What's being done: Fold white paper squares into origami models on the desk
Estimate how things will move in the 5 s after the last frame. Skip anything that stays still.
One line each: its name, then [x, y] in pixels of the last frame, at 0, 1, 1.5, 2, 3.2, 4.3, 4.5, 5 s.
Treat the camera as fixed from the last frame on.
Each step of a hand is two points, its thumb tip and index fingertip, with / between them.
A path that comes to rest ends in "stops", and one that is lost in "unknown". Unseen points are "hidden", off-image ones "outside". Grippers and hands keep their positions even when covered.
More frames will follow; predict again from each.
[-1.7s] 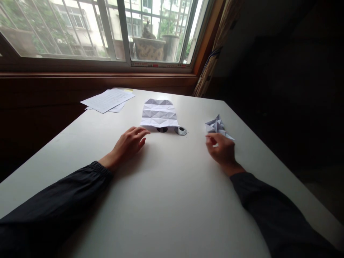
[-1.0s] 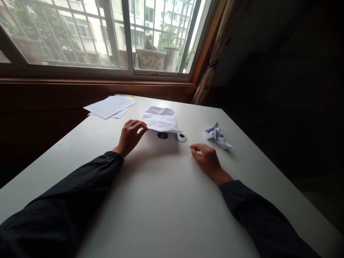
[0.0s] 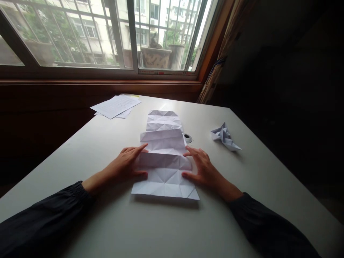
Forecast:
creased white paper sheet (origami boat): [164, 165] [164, 167] [165, 171] [167, 172] [164, 175] [164, 176] [164, 174] [164, 173]
left hand: [145, 174]/[147, 145] [147, 162]/[147, 157] [144, 174]/[146, 157] [143, 173]/[148, 150] [152, 196]/[155, 172] [148, 171]/[152, 163] [148, 170]/[154, 162] [150, 168]/[156, 155]
right hand: [183, 173]/[186, 148] [182, 166]/[182, 154] [182, 169]/[184, 154] [183, 169]/[188, 157] [177, 191]/[172, 168] [177, 174]/[174, 166] [178, 172]/[176, 162] [180, 170]/[177, 160]

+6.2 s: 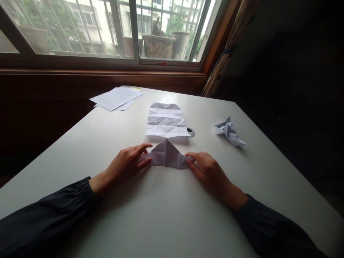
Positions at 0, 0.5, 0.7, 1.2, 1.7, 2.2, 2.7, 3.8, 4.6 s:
creased white paper sheet (origami boat): [166, 155] [164, 152] [164, 152] [169, 157] [166, 161] [163, 161] [164, 160] [165, 160] [166, 172]
left hand: [150, 160]/[151, 148] [156, 165]/[157, 156] [160, 164]/[155, 152] [155, 160]/[162, 149] [154, 167]/[157, 160] [156, 166]/[157, 168] [152, 169]/[168, 175] [158, 155]/[160, 154] [155, 166]/[162, 158]
right hand: [190, 162]/[185, 157] [185, 161]/[182, 156] [183, 163]/[181, 156] [181, 154]/[188, 141] [185, 161]/[176, 159] [176, 173]/[164, 157] [180, 170]/[170, 156] [181, 161]/[180, 155] [175, 163]/[172, 157]

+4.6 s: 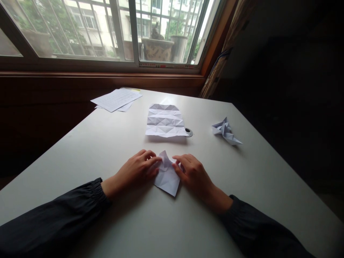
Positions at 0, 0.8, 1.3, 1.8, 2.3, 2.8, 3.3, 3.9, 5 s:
creased white paper sheet (origami boat): [167, 174] [163, 167] [164, 165] [165, 165] [165, 164] [165, 160] [167, 166] [165, 166] [165, 161]
left hand: [156, 168]/[163, 160] [155, 159]/[162, 158] [150, 167]/[155, 156] [149, 167]/[151, 167] [150, 167]/[153, 168] [151, 167]/[156, 164] [152, 160]/[155, 157] [154, 167]/[155, 166] [160, 183]/[164, 169]
right hand: [175, 165]/[172, 160] [176, 164]/[172, 156] [179, 164]/[177, 160] [186, 167]/[182, 170] [180, 174]/[178, 170] [180, 169]/[175, 167] [183, 162]/[178, 159] [181, 167]/[175, 167] [174, 170]/[175, 166]

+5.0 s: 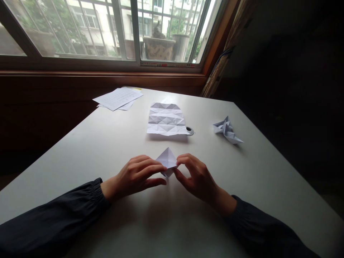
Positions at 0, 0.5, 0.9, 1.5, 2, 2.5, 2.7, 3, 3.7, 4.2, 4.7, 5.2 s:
left hand: [162, 184]/[165, 170] [163, 166]/[161, 145] [157, 163]/[159, 159] [155, 166]/[158, 168] [158, 166]/[159, 167] [162, 167]/[164, 159] [161, 162]/[163, 161] [161, 167]/[162, 167] [161, 171]/[163, 168] [164, 175]/[163, 163] [166, 169]/[167, 152] [168, 160]/[162, 158]
right hand: [176, 171]/[178, 167] [178, 168]/[183, 167] [178, 164]/[175, 159] [181, 168]/[178, 170] [175, 174]/[174, 167] [179, 164]/[175, 161] [178, 166]/[174, 163] [180, 168]/[172, 167] [171, 175]/[167, 161] [171, 174]/[170, 167] [174, 170]/[177, 163] [172, 167]/[176, 156]

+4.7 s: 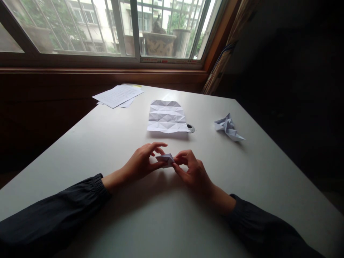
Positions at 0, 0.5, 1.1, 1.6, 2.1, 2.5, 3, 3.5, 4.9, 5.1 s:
creased white paper sheet (origami boat): [166, 160] [169, 155] [166, 157] [171, 153] [170, 155] [168, 155] [205, 146] [233, 142] [236, 144] [236, 144]
creased white paper sheet: [167, 117] [167, 117] [167, 117] [167, 117] [167, 117] [167, 117] [167, 117] [167, 117] [173, 150] [173, 151]
left hand: [167, 164]/[167, 147] [168, 155]/[162, 153] [170, 161]/[169, 160] [163, 153]/[163, 149] [157, 156]/[156, 156] [158, 157]/[160, 147] [152, 149]/[154, 146] [152, 151]/[154, 151] [156, 159]/[158, 136] [156, 159]/[156, 136]
right hand: [174, 165]/[177, 158] [172, 162]/[177, 151] [174, 158]/[171, 156] [184, 154]/[185, 153] [186, 158]/[187, 159] [185, 160]/[181, 151] [221, 148]/[218, 148] [241, 147]/[241, 141] [191, 160]/[193, 141] [191, 159]/[195, 139]

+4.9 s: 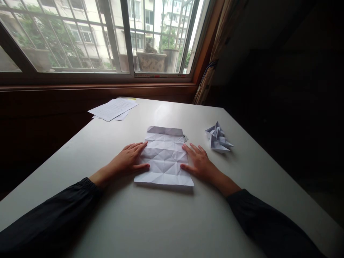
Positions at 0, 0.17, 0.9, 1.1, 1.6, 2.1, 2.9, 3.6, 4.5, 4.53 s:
creased white paper sheet: [164, 157] [164, 158] [165, 159] [164, 159] [167, 162] [162, 164] [165, 166] [165, 162] [159, 161] [159, 161]
left hand: [148, 166]/[149, 144] [147, 167]/[148, 144] [147, 169]/[148, 147] [146, 168]/[148, 147] [144, 149]/[143, 147] [146, 165]/[148, 153] [149, 172]/[156, 167] [154, 182]/[153, 166] [151, 173]/[155, 167] [151, 171]/[154, 167]
right hand: [181, 165]/[182, 147] [181, 165]/[183, 145] [185, 158]/[184, 149] [187, 157]/[184, 150] [196, 149]/[197, 142] [180, 164]/[178, 156] [179, 165]/[177, 154] [180, 160]/[179, 147] [171, 172]/[165, 167] [171, 171]/[166, 167]

